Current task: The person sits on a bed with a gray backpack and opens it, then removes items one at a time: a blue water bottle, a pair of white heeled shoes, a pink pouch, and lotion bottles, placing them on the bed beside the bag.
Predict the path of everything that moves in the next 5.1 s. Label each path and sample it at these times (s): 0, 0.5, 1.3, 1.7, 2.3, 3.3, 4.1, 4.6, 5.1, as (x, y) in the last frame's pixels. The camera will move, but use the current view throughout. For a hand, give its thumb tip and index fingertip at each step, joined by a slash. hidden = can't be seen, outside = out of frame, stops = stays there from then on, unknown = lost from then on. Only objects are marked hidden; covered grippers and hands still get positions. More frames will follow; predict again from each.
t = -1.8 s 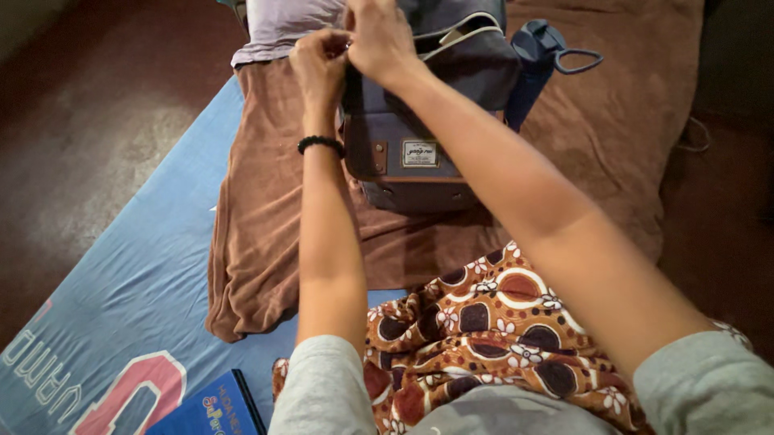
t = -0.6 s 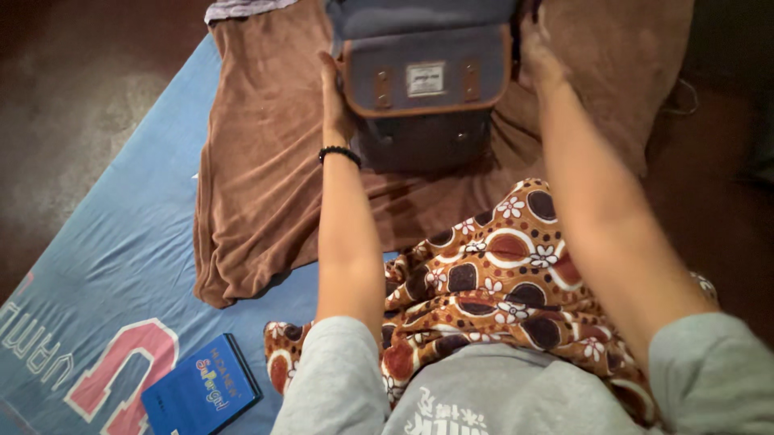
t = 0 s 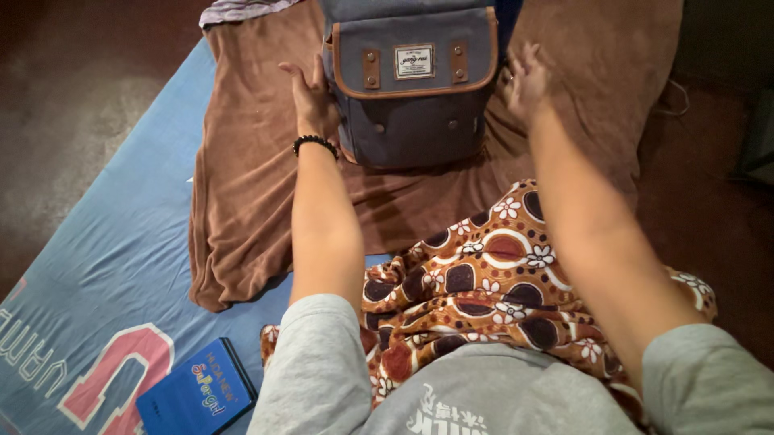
gray backpack with brown trim: (414, 48) (413, 47) (411, 44) (411, 43) (404, 43) (404, 43) (409, 34) (406, 33) (406, 50)
left hand: (278, 67)/(325, 56) (294, 58)/(322, 48) (363, 52)/(321, 27) (363, 50)/(320, 24) (337, 47)/(322, 31) (385, 67)/(337, 18) (385, 54)/(324, 25) (381, 54)/(310, 34) (380, 87)/(317, 59)
right hand: (538, 46)/(529, 40) (534, 51)/(516, 45) (512, 42)/(489, 39) (508, 46)/(490, 39) (429, 68)/(440, 14) (413, 115)/(426, 44) (432, 85)/(429, 29) (428, 99)/(436, 44) (429, 132)/(442, 87)

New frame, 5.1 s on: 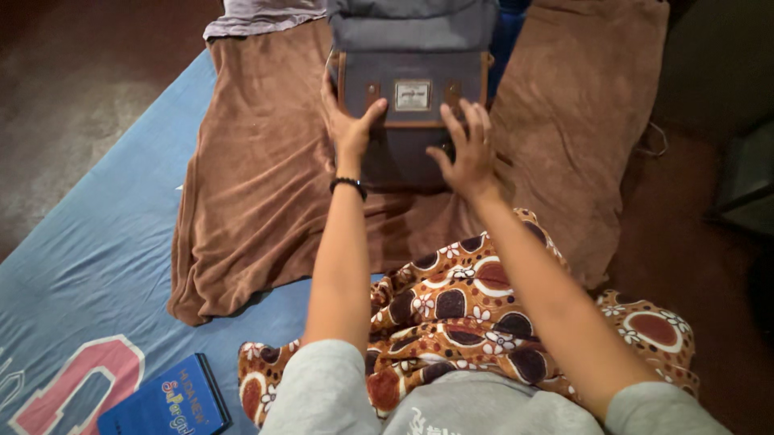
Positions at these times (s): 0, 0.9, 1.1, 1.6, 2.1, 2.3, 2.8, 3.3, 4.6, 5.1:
blue water bottle: (509, 34) (509, 34) (509, 34) (509, 34) (509, 34) (509, 34) (509, 34) (517, 10) (512, 3) outside
left hand: (384, 103)/(325, 72) (437, 7)/outside (445, 39)/outside (433, 52)/(417, 15) (483, 9)/outside (457, 13)/(457, 3) (438, 42)/outside (435, 54)/(411, 2) stops
right hand: (430, 149)/(446, 107) (432, 169)/(444, 126) (430, 171)/(446, 128) (471, 37)/(489, 21) (487, 30)/(496, 37) (485, 37)/(497, 43) (501, 47)/(534, 5) (484, 34)/(499, 10) (493, 55)/outside (485, 12)/outside

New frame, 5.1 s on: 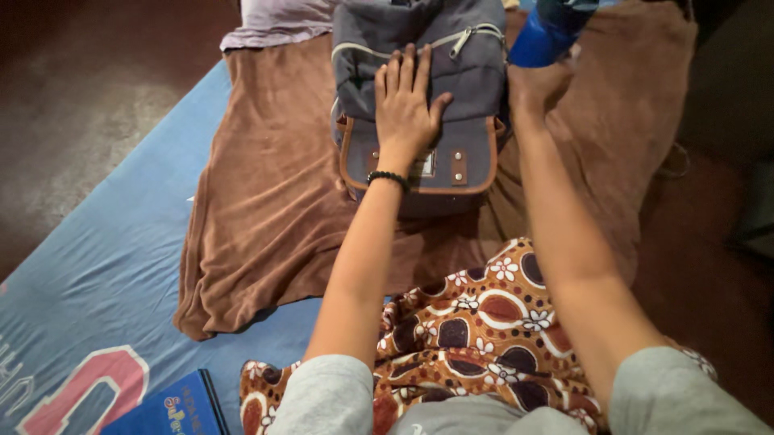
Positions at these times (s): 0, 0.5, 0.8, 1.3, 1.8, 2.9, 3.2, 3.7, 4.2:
gray backpack with brown trim: (418, 106) (418, 106) (414, 106) (416, 104) (417, 98) (417, 103) (416, 100) (429, 86) (429, 86)
blue water bottle: (547, 31) (538, 53) (555, 40) (589, 61) (573, 97) (593, 76) stops
gray rubber bottle base cover: hidden hidden hidden hidden hidden hidden hidden (528, 106) (547, 148)
left hand: (448, 93)/(422, 43) (449, 92)/(423, 42) (448, 91)/(422, 43) (448, 89)/(423, 40) (450, 87)/(426, 38) (451, 89)/(427, 42) (448, 86)/(425, 37) (498, 83)/(500, 63) (535, 124)/(526, 126)
right hand: (501, 48)/(549, 13) (508, 95)/(525, 44) (586, 27)/outside (558, 70)/(607, 43) (552, 118)/(600, 99) (481, 98)/(471, 102) (509, 101)/(491, 110) (540, 101)/(534, 89) (576, 95)/(568, 96)

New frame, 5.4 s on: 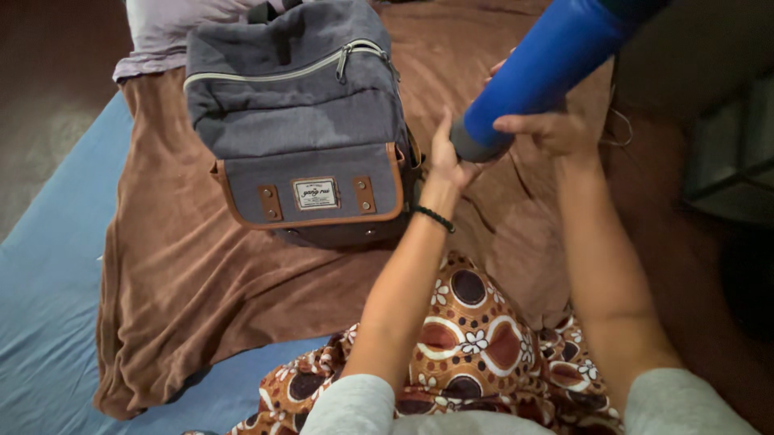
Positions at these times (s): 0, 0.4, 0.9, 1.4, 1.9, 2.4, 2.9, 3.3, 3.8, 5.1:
gray backpack with brown trim: (301, 127) (301, 127) (301, 127) (301, 127) (301, 127) (301, 127) (301, 127) (301, 127) (301, 127) (322, 150)
blue water bottle: (551, 63) (572, 71) (558, 75) (492, 101) (490, 97) (489, 85) (484, 83) (485, 83) (366, 258) (366, 258)
gray rubber bottle base cover: (472, 143) (454, 136) (471, 136) (475, 146) (475, 144) (473, 133) (471, 134) (471, 133) hidden (459, 162)
left hand: (444, 107)/(483, 102) (440, 107)/(457, 97) (445, 106)/(480, 94) (464, 240)/(456, 197) (464, 239)/(461, 202) (466, 245)/(464, 206) (467, 245)/(465, 206) (466, 243)/(465, 208) (441, 198)/(460, 176) unknown
right hand: (496, 130)/(508, 60) (483, 131)/(511, 78) (510, 131)/(555, 43) (471, 132)/(505, 90) (470, 134)/(503, 92) (472, 118)/(495, 96) (471, 116)/(506, 81) (473, 128)/(512, 101) (445, 84)/(451, 77) (429, 56)/(436, 53)

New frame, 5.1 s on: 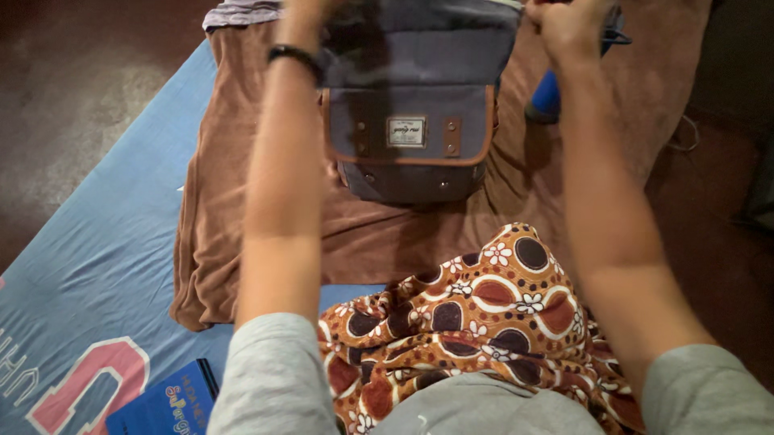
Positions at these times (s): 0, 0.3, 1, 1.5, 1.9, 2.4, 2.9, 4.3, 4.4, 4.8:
right hand: (529, 6)/(538, 3) (535, 13)/(547, 6) (535, 7)/(546, 2) (513, 97)/(518, 91) (436, 18)/outside (346, 59)/(357, 44) (397, 158)/(393, 94) (368, 111)/(337, 89) (359, 114)/(330, 93) (365, 124)/(330, 99)

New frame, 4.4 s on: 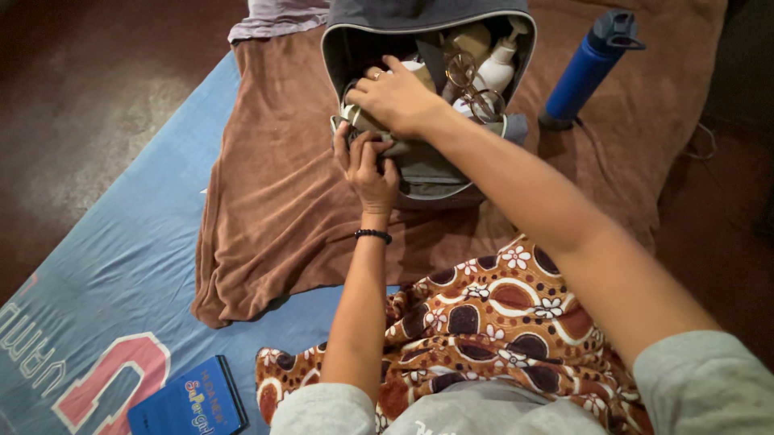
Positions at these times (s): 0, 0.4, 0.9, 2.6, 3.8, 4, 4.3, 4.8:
pair of white heeled shoes: (414, 77) (409, 74) (409, 74) (437, 25) (627, 147) (598, 166) (589, 170) (606, 119)
left hand: (380, 154)/(385, 146) (378, 157)/(382, 147) (378, 157)/(381, 148) (423, 78)/(424, 51) (579, 114)/(605, 127) (560, 168)/(557, 170) (547, 184)/(536, 177) (536, 186)/(517, 127)
right hand: (379, 120)/(351, 99) (383, 130)/(349, 105) (373, 128)/(343, 117) unknown

